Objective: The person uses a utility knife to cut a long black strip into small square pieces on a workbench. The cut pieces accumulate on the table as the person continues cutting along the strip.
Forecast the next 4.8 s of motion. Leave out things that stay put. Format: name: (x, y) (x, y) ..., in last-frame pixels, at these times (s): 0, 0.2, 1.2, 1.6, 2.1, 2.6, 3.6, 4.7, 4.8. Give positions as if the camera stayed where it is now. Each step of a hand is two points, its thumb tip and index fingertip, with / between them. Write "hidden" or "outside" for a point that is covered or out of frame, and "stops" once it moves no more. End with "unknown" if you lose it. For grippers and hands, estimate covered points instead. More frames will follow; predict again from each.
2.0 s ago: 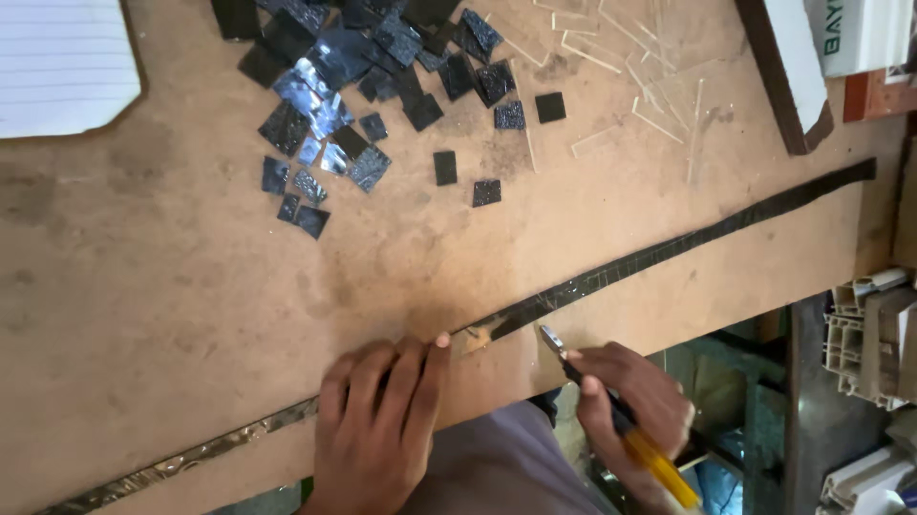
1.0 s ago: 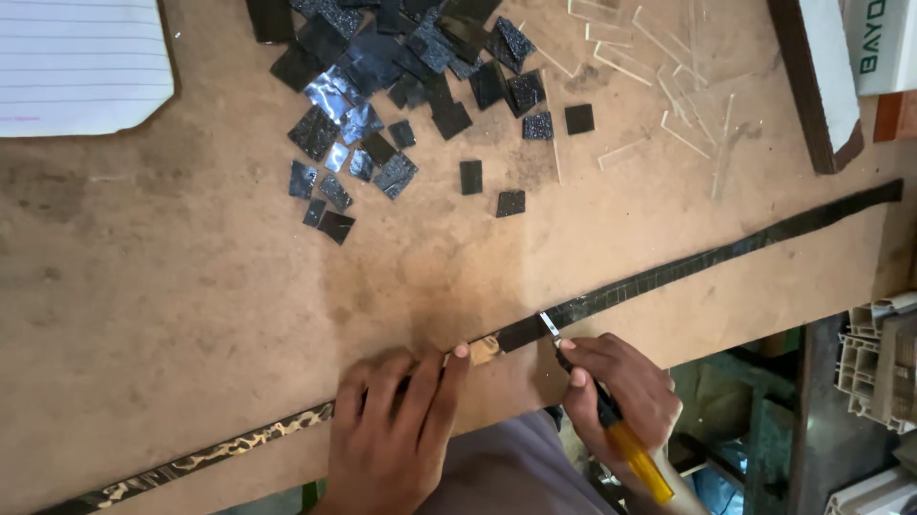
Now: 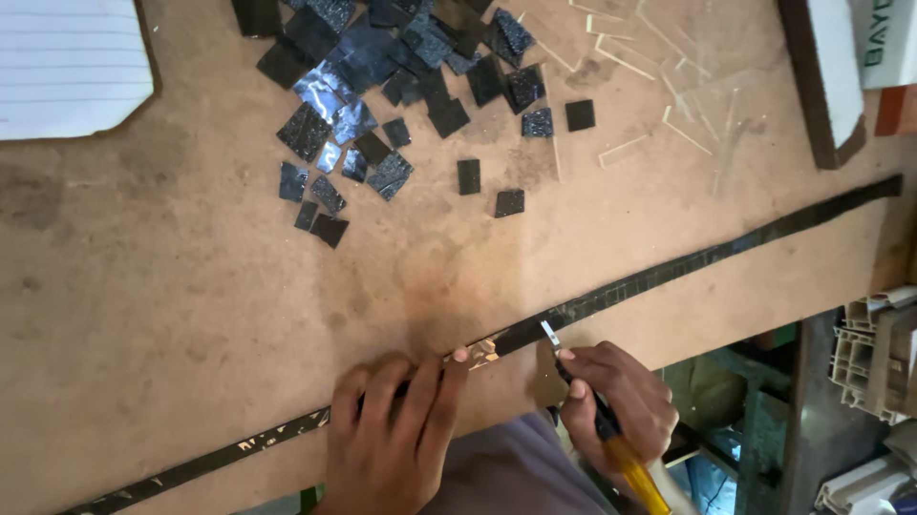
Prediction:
yellow-handled cutter: (605, 421) (605, 436) (593, 434) (580, 427) (575, 425) (570, 428) (559, 433) (646, 456) (642, 441)
long black strip: (479, 352) (474, 353) (475, 353) (473, 356) (474, 353) (474, 352) (477, 354) (551, 342) (532, 352)
left hand: (439, 396)/(451, 351) (439, 396)/(450, 350) (437, 398)/(451, 348) (436, 401)/(449, 349) (440, 396)/(453, 349) (439, 398)/(453, 350) (444, 399)/(455, 352) (517, 387)/(522, 344) (497, 388)/(493, 360)
right hand: (582, 372)/(574, 356) (580, 384)/(574, 374) (567, 383)/(561, 372) (552, 381)/(547, 369) (550, 377)/(542, 364) (550, 388)/(540, 371) (534, 384)/(529, 371) (620, 407)/(612, 394) (615, 395)/(607, 379)

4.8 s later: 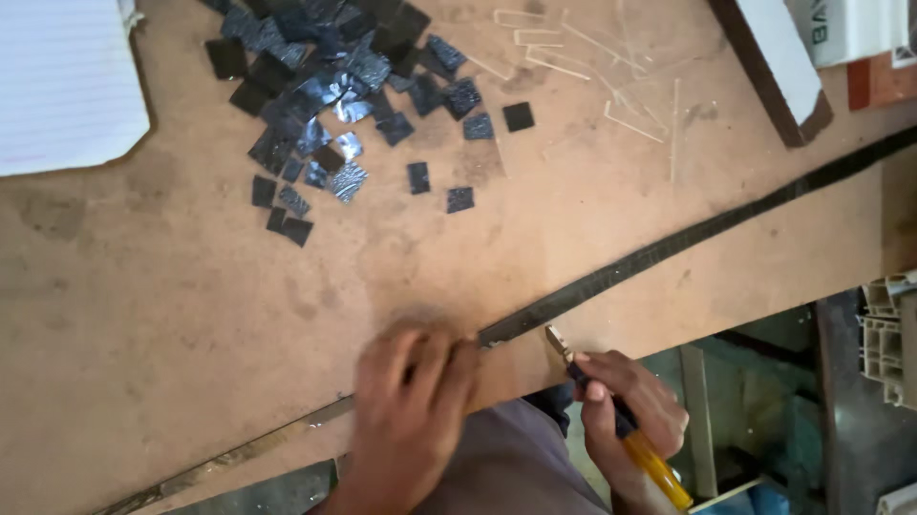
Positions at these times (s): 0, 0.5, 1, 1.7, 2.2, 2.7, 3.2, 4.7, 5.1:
yellow-handled cutter: (622, 419) (602, 398) (602, 386) (605, 387) (605, 412) (591, 405) (587, 416) (562, 414) (588, 434)
long black strip: (504, 329) (506, 329) (512, 322) (508, 317) (508, 321) (492, 334) (490, 328) (472, 336) (494, 337)
left hand: (472, 365)/(465, 335) (428, 376)/(418, 360) (423, 371)/(426, 354) (417, 370)/(424, 348) (418, 374)/(423, 353) (414, 390)/(421, 349) (411, 380)/(422, 348) (415, 384)/(421, 346) (428, 372)/(412, 349)
right hand: (596, 374)/(586, 358) (577, 356)/(569, 341) (577, 341)/(569, 330) (579, 343)/(573, 330) (581, 362)/(574, 351) (564, 361)/(558, 350) (566, 367)/(560, 356) (538, 370)/(532, 357) (565, 386)/(557, 375)

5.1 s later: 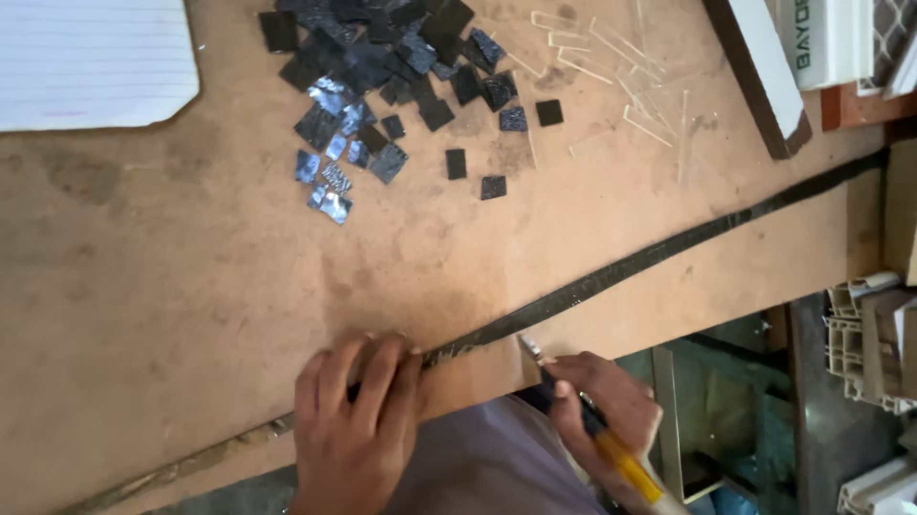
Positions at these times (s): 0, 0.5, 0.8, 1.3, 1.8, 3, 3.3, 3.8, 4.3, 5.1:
yellow-handled cutter: (590, 419) (612, 430) (657, 394) (656, 357) (660, 375) (644, 359) (645, 359) (645, 359) (640, 369) (636, 371)
long black strip: (496, 330) (539, 317) (559, 305) (564, 294) (565, 291) (547, 303) (551, 297) (549, 296) (553, 292) (552, 301)
left hand: (430, 370)/(414, 348) (464, 368)/(457, 356) (513, 342)/(513, 319) (516, 336)/(518, 310) (513, 334)/(517, 308) (518, 339)/(517, 310) (517, 341)/(515, 309) (519, 340)/(516, 306) (520, 339)/(518, 305) (380, 399)/(358, 393)
right hand: (564, 375)/(557, 364) (590, 384)/(585, 371) (628, 353)/(622, 338) (628, 319)/(625, 309) (625, 337)/(621, 324) (615, 321)/(610, 315) (614, 318)/(611, 312) (616, 319)/(611, 310) (612, 328)/(609, 320) (606, 331)/(601, 321)

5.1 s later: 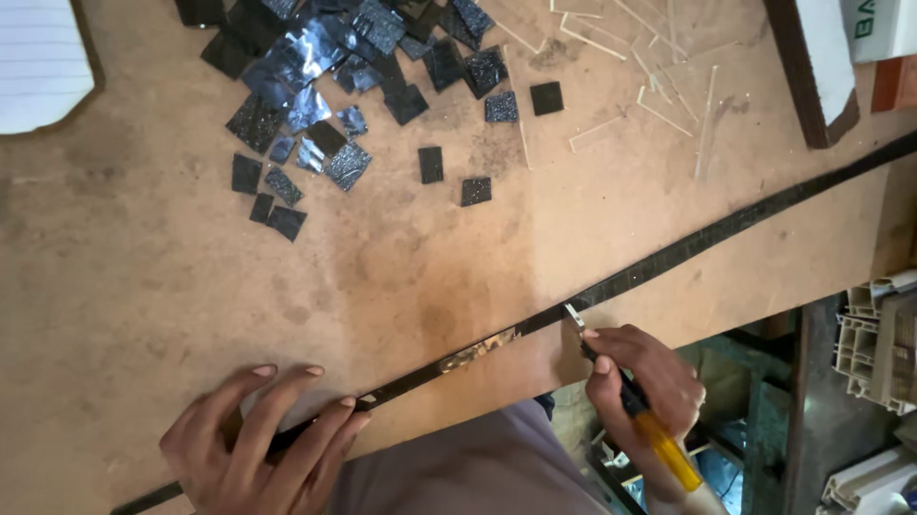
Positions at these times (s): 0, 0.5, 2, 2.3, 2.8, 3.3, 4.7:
yellow-handled cutter: (632, 398) (631, 402) (613, 400) (610, 417) (601, 407) (599, 415) (580, 424)
long black strip: (547, 316) (534, 326) (516, 319) (515, 320) (508, 325) (504, 323) (490, 338)
left hand: (358, 411)/(335, 405) (367, 409)/(345, 402) (365, 396)/(349, 393) (365, 396)/(348, 391) (370, 402)/(351, 396) (368, 397)/(345, 389) (373, 402)/(350, 395)
right hand: (603, 351)/(599, 341) (600, 355)/(596, 345) (586, 348)/(583, 339) (582, 363)/(580, 354) (573, 354)/(570, 345) (569, 364)/(570, 355) (553, 368)/(546, 359)

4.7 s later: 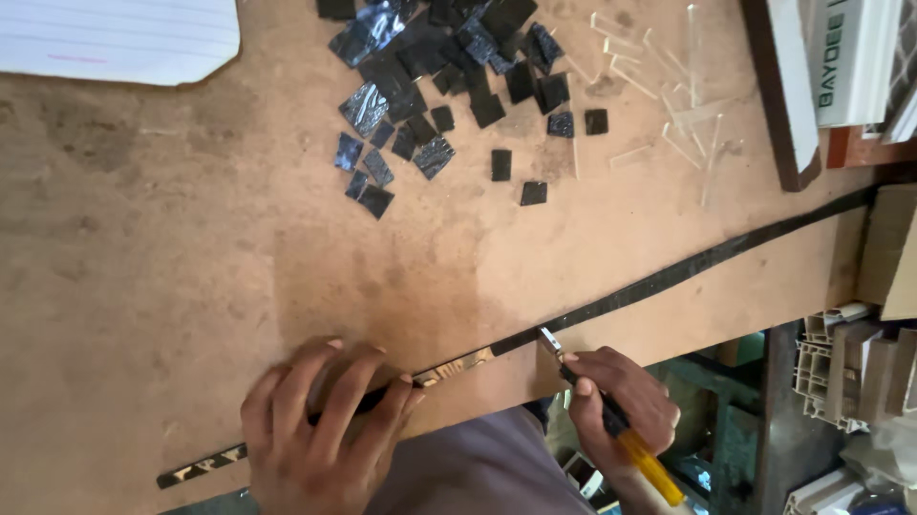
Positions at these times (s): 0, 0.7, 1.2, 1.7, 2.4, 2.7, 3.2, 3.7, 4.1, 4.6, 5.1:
yellow-handled cutter: (612, 418) (612, 419) (648, 445) (602, 421) (604, 435) (583, 425) (593, 441) (568, 431) (579, 437) (557, 431) (562, 433)
long black strip: (533, 335) (531, 337) (525, 335) (545, 327) (532, 327) (530, 329) (522, 336) (519, 336) stops
left hand: (419, 394)/(398, 387) (422, 394)/(402, 390) (415, 401)/(394, 390) (288, 431)/(258, 425) (287, 443)/(265, 431) (293, 445)/(267, 432) (300, 430)/(279, 427) (300, 432)/(277, 422) (295, 425)/(276, 419) (298, 434)/(279, 424) (302, 433)/(284, 425)
right hand: (585, 367)/(580, 358) (581, 368)/(579, 360) (617, 391)/(605, 378) (574, 370)/(571, 360) (573, 381)/(565, 373) (555, 375)/(549, 367) (564, 390)/(560, 385) (540, 382)/(534, 372) (545, 383)/(537, 374) (528, 380)/(523, 370) (539, 380)/(533, 372)

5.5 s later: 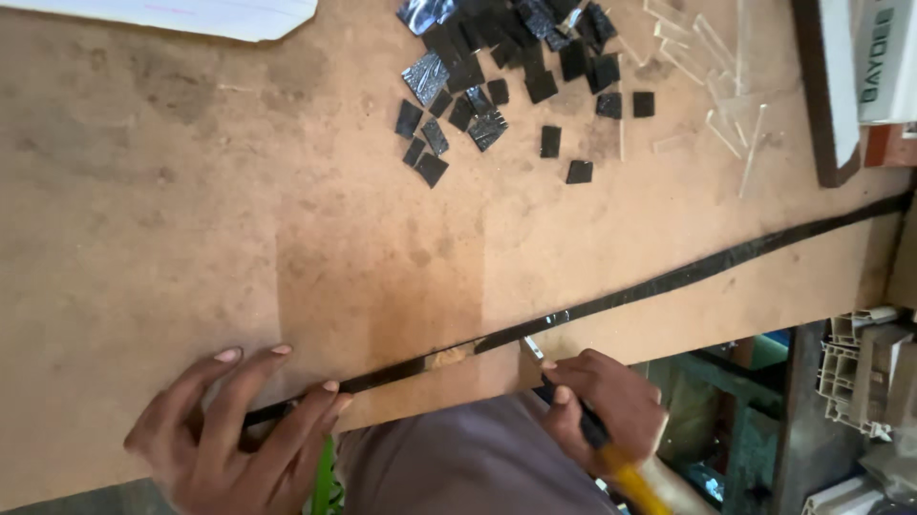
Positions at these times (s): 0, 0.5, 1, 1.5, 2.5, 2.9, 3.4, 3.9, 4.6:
yellow-handled cutter: (593, 428) (587, 423) (584, 425) (584, 425) (579, 414) (582, 412) (583, 415) (580, 432) (564, 425)
left hand: (345, 393)/(325, 382) (345, 395)/(329, 383) (347, 390)/(333, 383) (352, 393)/(335, 386) (351, 394)/(337, 386) (344, 397)/(336, 386) (345, 402)/(337, 386) stops
right hand: (566, 380)/(561, 370) (563, 372)/(562, 363) (562, 371)/(561, 363) (557, 369)/(560, 361) (556, 361)/(556, 353) (562, 362)/(562, 352) (561, 365)/(562, 354) (559, 380)/(558, 372) (543, 371)/(547, 365)

